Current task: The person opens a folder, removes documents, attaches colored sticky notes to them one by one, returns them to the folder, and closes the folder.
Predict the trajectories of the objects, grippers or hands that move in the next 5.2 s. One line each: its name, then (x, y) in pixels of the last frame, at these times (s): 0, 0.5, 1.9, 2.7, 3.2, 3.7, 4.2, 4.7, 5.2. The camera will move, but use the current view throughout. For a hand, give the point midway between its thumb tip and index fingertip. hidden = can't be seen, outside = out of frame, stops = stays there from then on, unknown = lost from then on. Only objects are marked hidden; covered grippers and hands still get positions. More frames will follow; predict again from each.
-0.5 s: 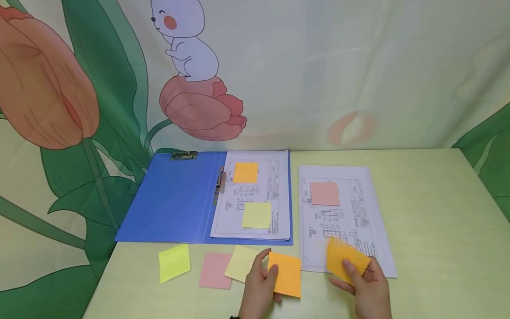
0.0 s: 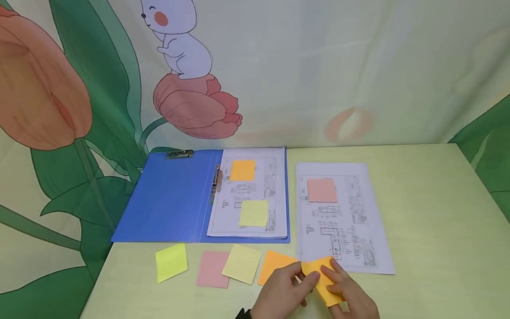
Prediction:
white technical drawing sheet: (341, 215) (341, 215) (341, 215) (332, 204) (320, 182) (249, 194) stops
orange sticky note pad: (276, 269) (276, 269) (276, 269) (276, 269) (276, 269) (276, 269) (276, 269) (278, 291) (279, 285)
orange sticky note: (325, 279) (362, 241) (348, 241) (334, 229) (303, 179) (256, 216) stops
pink sticky note: (322, 191) (322, 191) (322, 191) (317, 192) (276, 183) (241, 174) stops
left hand: (302, 264) (318, 242) (323, 233) (309, 233) (269, 193) (238, 219) (266, 243) (271, 258) (270, 255)
right hand: (315, 271) (350, 231) (336, 230) (370, 235) (366, 246) (365, 246) (364, 246) (368, 245) (279, 275)

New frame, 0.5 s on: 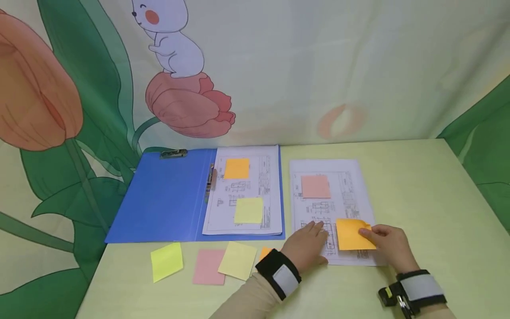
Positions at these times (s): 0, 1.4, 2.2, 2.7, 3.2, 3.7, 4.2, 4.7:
white technical drawing sheet: (333, 210) (333, 210) (325, 200) (312, 178) (244, 191) stops
orange sticky note pad: (265, 254) (265, 254) (265, 254) (265, 254) (265, 254) (265, 254) (273, 285) (273, 279)
orange sticky note: (355, 235) (341, 236) (328, 224) (296, 175) (251, 213) stops
pink sticky note: (316, 186) (316, 186) (310, 189) (270, 180) (235, 172) stops
left hand: (312, 237) (317, 229) (304, 229) (263, 190) (233, 217) (261, 240) (267, 255) (265, 251)
right hand: (343, 226) (330, 225) (362, 229) (359, 240) (358, 240) (357, 240) (361, 239) (274, 271)

